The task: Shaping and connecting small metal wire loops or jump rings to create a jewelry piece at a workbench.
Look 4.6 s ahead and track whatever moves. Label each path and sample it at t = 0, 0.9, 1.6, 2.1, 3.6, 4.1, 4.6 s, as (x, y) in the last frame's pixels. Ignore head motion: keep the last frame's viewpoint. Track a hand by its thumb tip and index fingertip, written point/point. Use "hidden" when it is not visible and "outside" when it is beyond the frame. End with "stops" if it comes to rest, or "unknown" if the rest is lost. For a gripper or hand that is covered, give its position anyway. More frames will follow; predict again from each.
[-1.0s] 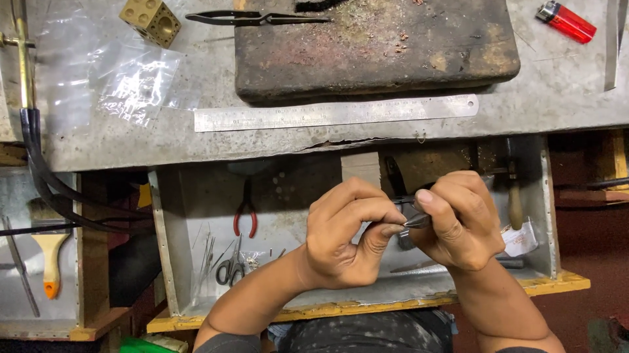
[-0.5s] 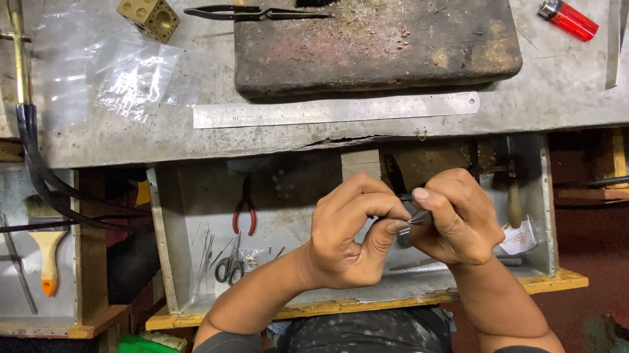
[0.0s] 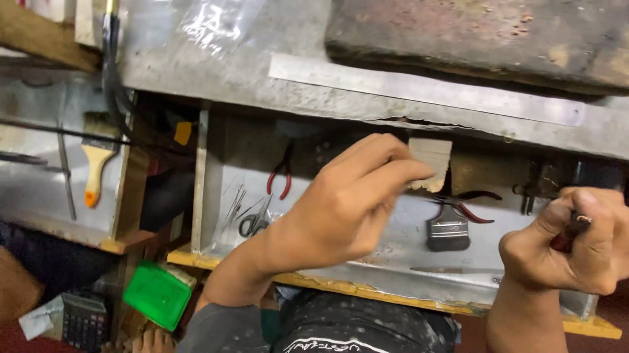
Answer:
red-handled pliers: (282, 172) (300, 184) (419, 246) (416, 249) (419, 275) (418, 273) (415, 271)
dark-handled steel pliers: (572, 231) (464, 220) (455, 242) (451, 241) (450, 269) (451, 264) (449, 262)
small copper wire ring piece: (584, 219) hidden (442, 242) (437, 241) (436, 276) (435, 275) (432, 271)
left hand: (395, 179)/(427, 169) (303, 189)/(300, 181) (395, 239)/(418, 226) (392, 246)/(420, 228) (399, 263)/(424, 253) (400, 260)/(422, 250) (399, 260)/(421, 247)
right hand: (571, 198)/(579, 189) (490, 213)/(462, 197) (472, 223)/(456, 215) (474, 226)/(457, 214) (458, 247)/(447, 236) (457, 243)/(451, 233) (455, 240)/(454, 233)

